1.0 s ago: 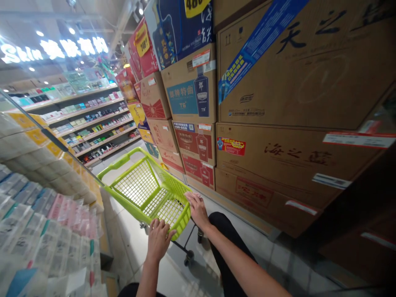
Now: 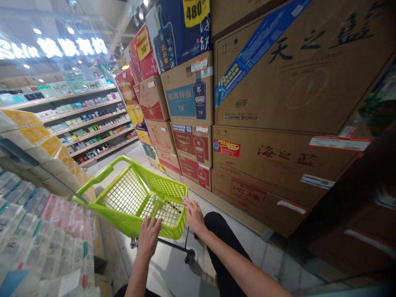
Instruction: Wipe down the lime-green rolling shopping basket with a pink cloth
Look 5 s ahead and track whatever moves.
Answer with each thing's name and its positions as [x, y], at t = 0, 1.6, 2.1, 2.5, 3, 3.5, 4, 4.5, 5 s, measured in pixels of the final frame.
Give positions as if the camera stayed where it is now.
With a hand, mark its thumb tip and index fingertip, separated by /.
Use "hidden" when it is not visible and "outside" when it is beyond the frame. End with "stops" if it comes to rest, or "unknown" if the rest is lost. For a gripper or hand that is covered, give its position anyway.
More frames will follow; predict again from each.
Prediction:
lime-green rolling shopping basket: [137, 205] [126, 214] [125, 214] [122, 214] [118, 217] [120, 222] [130, 221] [137, 215] [141, 215]
pink cloth: [190, 205] [188, 214] [187, 226] [181, 219] [175, 211] [174, 219] [177, 206] [172, 206] [184, 199]
left hand: [158, 227]/[162, 220] [173, 218]/[172, 219] [163, 221]/[166, 223] [156, 226]/[160, 230] [154, 228]/[157, 233] [164, 228]/[164, 230] [145, 230]/[151, 221] [152, 221]/[150, 223] [155, 224]/[159, 217]
right hand: [188, 210]/[180, 203] [187, 220]/[188, 205] [183, 224]/[181, 210] unknown

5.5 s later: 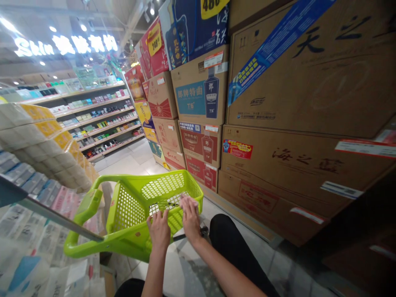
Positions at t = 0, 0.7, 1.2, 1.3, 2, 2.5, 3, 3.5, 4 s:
lime-green rolling shopping basket: [142, 212] [144, 210] [146, 206] [146, 206] [148, 203] [149, 206] [147, 211] [146, 212] [144, 212]
pink cloth: [188, 201] [197, 214] [202, 194] [203, 191] [172, 199] [184, 189] [183, 194] [150, 210] [172, 199]
left hand: [161, 223]/[167, 211] [161, 220]/[171, 206] [166, 213]/[173, 200] [167, 211]/[174, 199] [154, 211]/[157, 212] [150, 218]/[154, 211] [139, 232]/[145, 215] [114, 241]/[119, 226] [123, 235]/[122, 225]

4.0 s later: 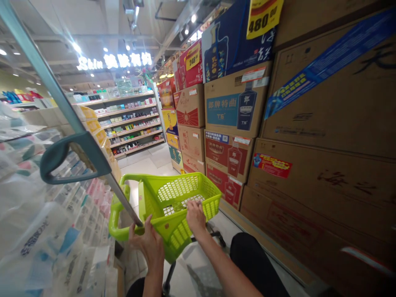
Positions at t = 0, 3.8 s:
lime-green rolling shopping basket: [168, 210] [176, 208]
left hand: [149, 226]/[148, 218] [185, 234]/[186, 217]

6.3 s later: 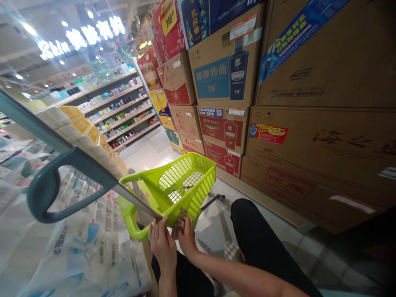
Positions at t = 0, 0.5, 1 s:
pink cloth: [180, 224] [180, 217] [194, 201]
left hand: [164, 228]/[166, 218] [166, 225]/[169, 215] [179, 210]/[178, 199]
right hand: [179, 226]/[178, 220] [183, 218]/[181, 213] [192, 203]/[193, 197]

